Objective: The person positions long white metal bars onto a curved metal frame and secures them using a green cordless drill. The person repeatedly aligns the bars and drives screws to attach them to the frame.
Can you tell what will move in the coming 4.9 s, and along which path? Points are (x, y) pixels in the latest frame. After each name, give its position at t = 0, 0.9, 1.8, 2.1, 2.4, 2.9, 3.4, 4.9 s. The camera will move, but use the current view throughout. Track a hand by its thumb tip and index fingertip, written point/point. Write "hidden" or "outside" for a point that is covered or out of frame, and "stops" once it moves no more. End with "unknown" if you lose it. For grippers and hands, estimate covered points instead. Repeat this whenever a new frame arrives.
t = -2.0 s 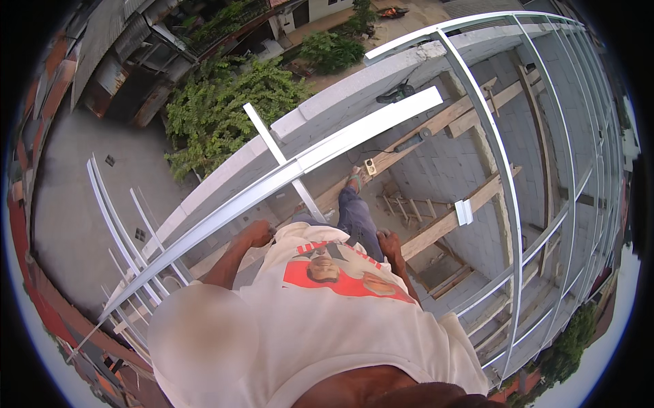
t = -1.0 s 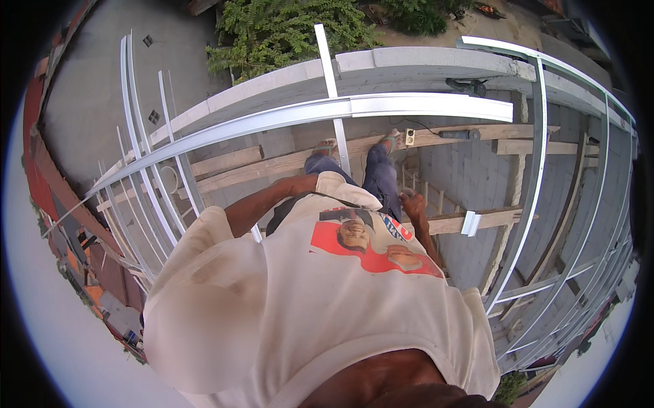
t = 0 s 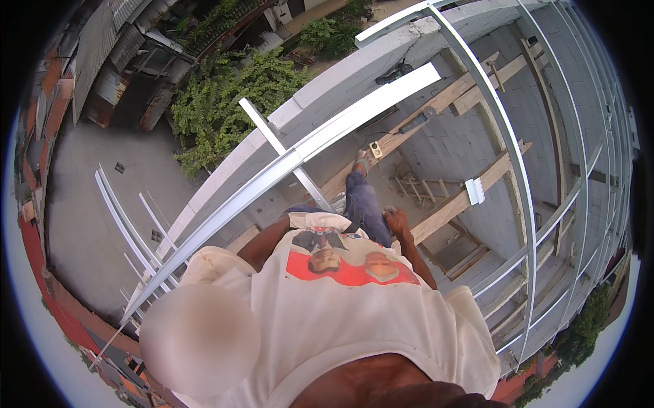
green cordless drill: (393, 74) (393, 74) (393, 74) (393, 74) (393, 74) (393, 74) (393, 74) (409, 84)
left hand: (328, 219)/(330, 213) (315, 219)/(317, 212) (286, 238)/(289, 230) (277, 238)/(283, 229) (263, 190)/(267, 180) (346, 62)/(345, 62) stops
right hand: (384, 212)/(385, 209) (383, 222)/(383, 220) (387, 226)/(387, 223) (387, 226)/(387, 224) (385, 227)/(385, 224) (401, 173)/(403, 171) (401, 88)/(398, 92) (420, 99)/(420, 95)

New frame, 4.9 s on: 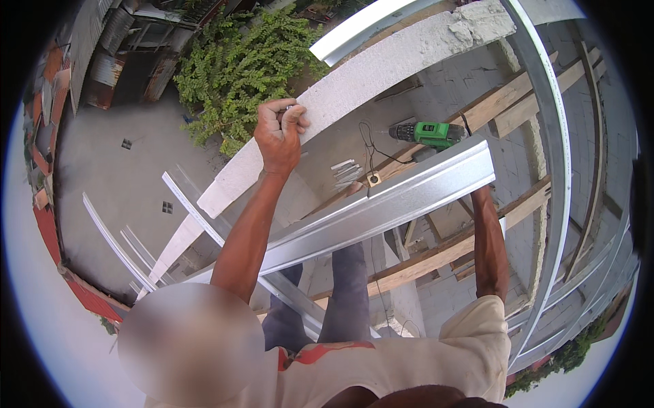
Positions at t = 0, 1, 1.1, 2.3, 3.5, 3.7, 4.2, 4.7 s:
green cordless drill: (431, 136) (594, 203) (594, 201) (540, 189) (530, 199) (527, 197) (521, 180) (539, 189)
left hand: (297, 105)/(292, 104) (301, 92)/(295, 88) (301, 92)/(295, 88) (399, 75)/(403, 85) (489, 125)/(471, 101) (492, 130)/(486, 110) (508, 126)/(508, 113) (481, 117)/(494, 117)
right hand: (447, 150)/(450, 141) (571, 163)/(580, 155) (570, 159)/(578, 152) (539, 192)/(535, 191) (532, 203)/(530, 187) (530, 203)/(524, 201) (524, 193)/(519, 190) (530, 199)/(533, 182)

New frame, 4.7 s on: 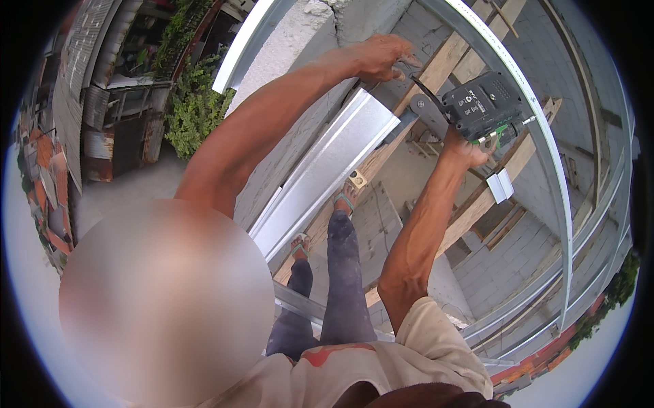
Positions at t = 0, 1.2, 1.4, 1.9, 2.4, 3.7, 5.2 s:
green cordless drill: (487, 114) (486, 142) (486, 151) (471, 157) (456, 137) (462, 143) (435, 96)
left hand: (403, 73)/(416, 66) (393, 83)/(391, 80) (381, 92)/(382, 93) (395, 74)/(407, 73) (388, 76)/(402, 78) (388, 93)/(395, 89) (403, 79)/(395, 74)
right hand: (496, 133)/(492, 114) (506, 156)/(501, 152) (505, 162)/(500, 158) (481, 150)/(480, 154) (471, 131)/(469, 138) (464, 131)/(468, 138) (415, 76)/(417, 74)

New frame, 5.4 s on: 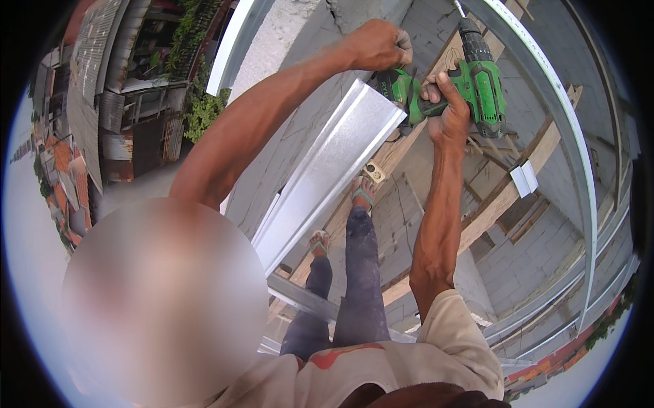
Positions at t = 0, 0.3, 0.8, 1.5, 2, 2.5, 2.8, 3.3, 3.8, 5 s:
green cordless drill: (457, 94) (461, 96) (483, 110) (508, 118) (502, 114) (565, 181) (577, 220) (564, 235) (568, 269) (582, 250)
left hand: (410, 59)/(404, 54) (409, 63)/(403, 58) (399, 71)/(391, 64) (399, 66)/(377, 65) (416, 63)/(388, 55) (412, 74)/(388, 70) (404, 69)/(385, 62) (434, 77)/(402, 66) (431, 64)/(404, 43) (495, 124)/(490, 112)
right hand: (442, 75)/(437, 73) (449, 77)/(441, 74) (486, 89)/(482, 89) (500, 85)/(481, 98) (497, 85)/(477, 99) (589, 163)/(571, 163) (609, 212)/(592, 211) (588, 217)/(564, 217) (592, 257)/(575, 259) (604, 231)/(595, 235)

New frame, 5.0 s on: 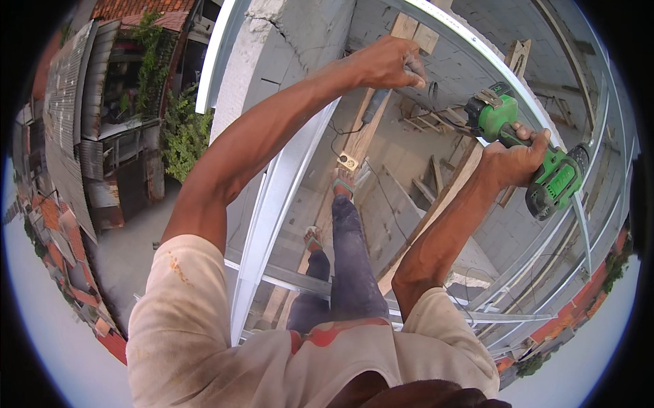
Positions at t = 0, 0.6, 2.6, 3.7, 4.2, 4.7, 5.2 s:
green cordless drill: (531, 158) (530, 207) (364, 319) (354, 329) (360, 309) (372, 277) (361, 267)
long white metal bar: (272, 202) (272, 202) (272, 202) (245, 283) (249, 263) (251, 269) (250, 276)
left hand: (420, 83)/(416, 76) (306, 29)/(307, 16) (265, 295)/(276, 286) (283, 246)/(244, 234) (293, 232)/(246, 212) (282, 224)/(257, 214) (287, 233)/(264, 214)
right hand: (547, 135)/(538, 141) (521, 184)/(510, 196) (343, 330)/(350, 322) (339, 334)/(347, 324) (343, 312)/(354, 302) (355, 289)/(365, 277) (339, 277)/(351, 266)

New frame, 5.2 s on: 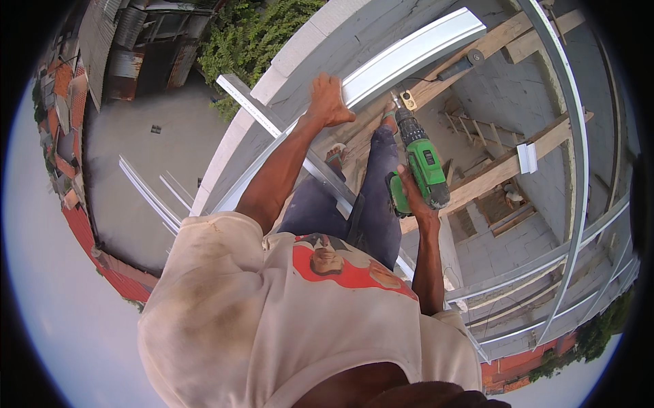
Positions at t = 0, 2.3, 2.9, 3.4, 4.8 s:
green cordless drill: (421, 171) (461, 126) (463, 139) (456, 136) (409, 114)
long white metal bar: (284, 143) (292, 137) (290, 135) (263, 109) (277, 72)
left hand: (351, 114)/(337, 86) (353, 102)/(340, 84) (350, 103)/(337, 82) (311, 70)/(300, 52) (337, 41)/(311, 16)
right hand: (398, 171)/(407, 169) (447, 109)/(453, 108) (446, 125)/(452, 119) (441, 122)/(446, 115) (391, 114)/(392, 107)

